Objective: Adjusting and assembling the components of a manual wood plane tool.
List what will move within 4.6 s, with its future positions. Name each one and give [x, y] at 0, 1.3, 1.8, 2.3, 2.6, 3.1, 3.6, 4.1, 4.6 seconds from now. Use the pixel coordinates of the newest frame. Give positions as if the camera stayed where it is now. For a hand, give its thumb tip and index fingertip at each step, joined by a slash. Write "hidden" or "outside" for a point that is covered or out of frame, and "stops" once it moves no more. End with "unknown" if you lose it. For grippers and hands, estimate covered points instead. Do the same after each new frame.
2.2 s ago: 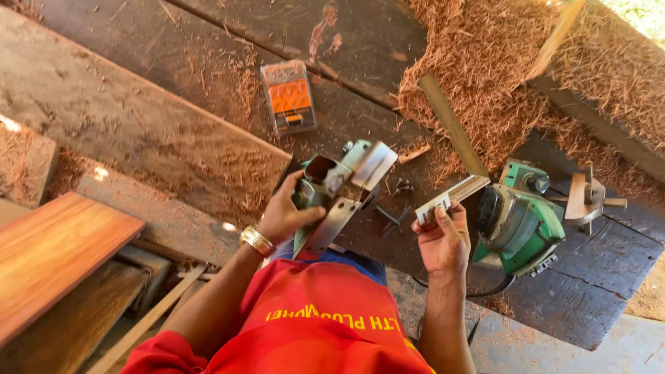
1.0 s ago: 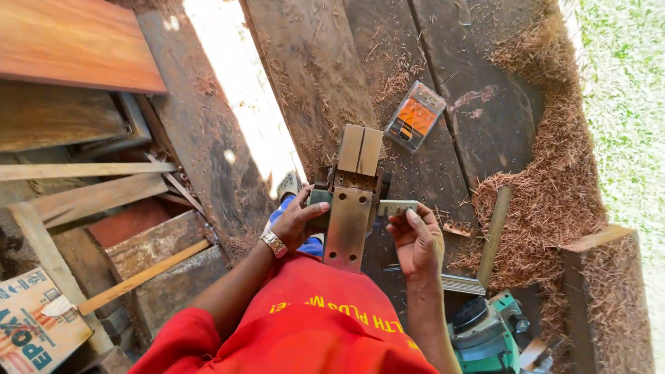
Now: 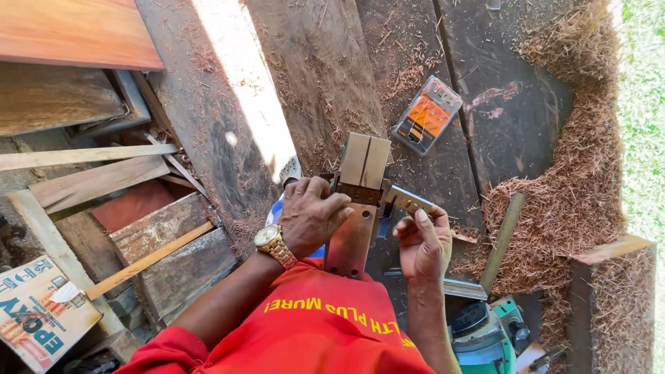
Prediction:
slotted metal planer blade: [412, 204] [367, 208] [350, 226] [350, 226] [350, 228] [364, 202] [354, 193] [359, 191] [359, 189]
left hand: [350, 214]/[347, 202] [350, 211]/[349, 213] [343, 211]/[343, 221] [346, 215]/[342, 223] [348, 214]/[336, 223] [338, 207]/[341, 204] [333, 191]/[335, 192] [340, 189]/[335, 194] [336, 203]/[337, 195]
right hand: [423, 213]/[427, 207] [380, 220]/[385, 211] [372, 225]/[377, 215] [372, 227]/[376, 217] [369, 228]/[373, 219] [380, 210]/[385, 201] [366, 207]/[368, 197] [369, 203]/[372, 194] [371, 202]/[375, 194]

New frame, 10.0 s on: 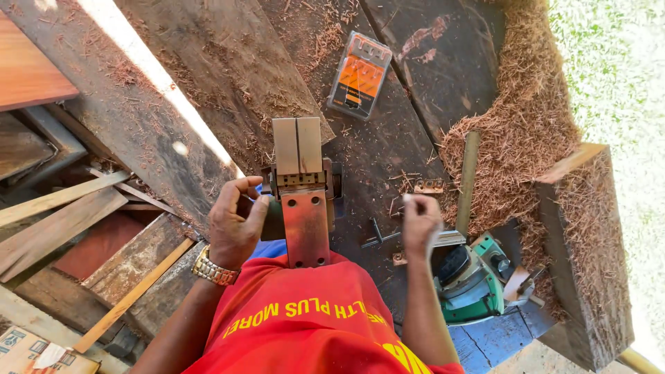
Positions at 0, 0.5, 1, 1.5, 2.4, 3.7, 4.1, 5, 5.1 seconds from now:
three-hole blade clamp plate: [429, 187] [421, 189] [410, 172] [396, 152] [363, 159] [298, 214] stops
left hand: [265, 197]/[257, 182] [258, 191]/[252, 174] [255, 195]/[251, 181] [255, 191]/[252, 177] [254, 195]/[249, 180] [281, 219]/[275, 197] [290, 213]/[283, 188] stops
right hand: [410, 196]/[412, 199] [429, 186]/[432, 193] [398, 156]/[408, 158] [379, 158]/[416, 145] [355, 182]/[387, 149] [316, 215]/[317, 190] [307, 202]/[313, 182] stops

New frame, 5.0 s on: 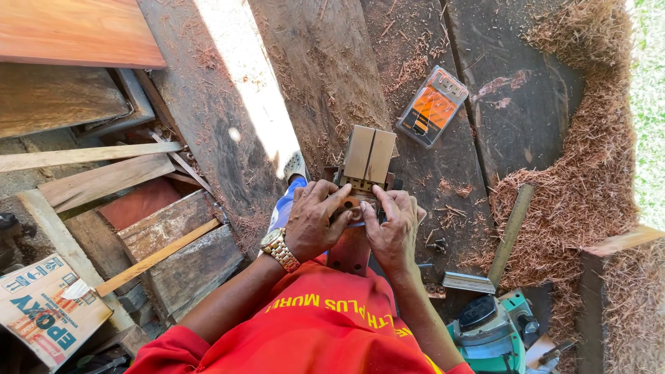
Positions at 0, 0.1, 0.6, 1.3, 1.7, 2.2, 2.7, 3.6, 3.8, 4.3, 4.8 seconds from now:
three-hole blade clamp plate: [354, 213] [355, 213] [355, 213] [361, 208] [360, 209] [359, 209] [360, 208] [359, 210] [358, 214] [357, 212] [362, 186]
left hand: [351, 216]/[349, 187] [352, 215]/[349, 187] [352, 217]/[350, 188] [351, 214]/[352, 187] [351, 214]/[352, 187] [351, 213]/[351, 186] [351, 213]/[352, 187] [351, 214]/[352, 187] [342, 216]/[341, 191] [331, 232]/[335, 219] [339, 206]/[341, 184]
right hand: [364, 206]/[375, 188] [363, 207]/[375, 188] [363, 205]/[376, 185] [359, 209]/[378, 188] [358, 208]/[378, 185] [358, 207]/[377, 186] [359, 207]/[378, 185] [359, 208]/[378, 186] [369, 214]/[384, 195] [379, 218]/[383, 212] [380, 196]/[384, 191]

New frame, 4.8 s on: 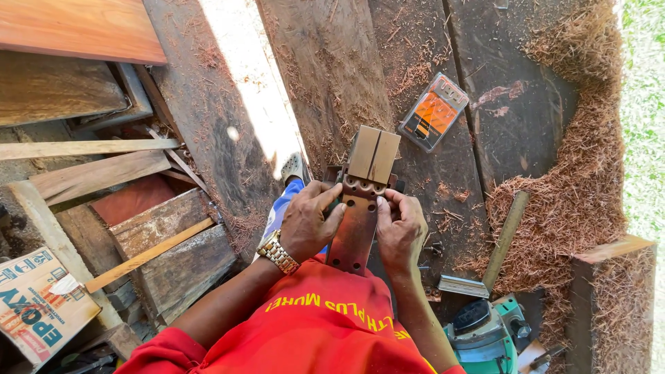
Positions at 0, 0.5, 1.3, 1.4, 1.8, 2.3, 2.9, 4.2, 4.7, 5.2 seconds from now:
small dark bolt: hidden hidden hidden hidden hidden [444, 250] hidden [375, 192] stops
left hand: [341, 207]/[343, 185] [342, 204]/[343, 185] [341, 192]/[341, 180] [341, 192]/[341, 183] [339, 192]/[339, 185] [348, 182]/[338, 152] [350, 186]/[341, 161] stops
right hand: [382, 198]/[386, 193] [379, 201]/[380, 185] [379, 203]/[382, 188] [383, 203]/[387, 189] [417, 204]/[420, 196] [449, 252]/[450, 247] [443, 245]/[446, 244] [383, 202]/[380, 187] [379, 202]/[384, 194] [372, 203]/[383, 192]

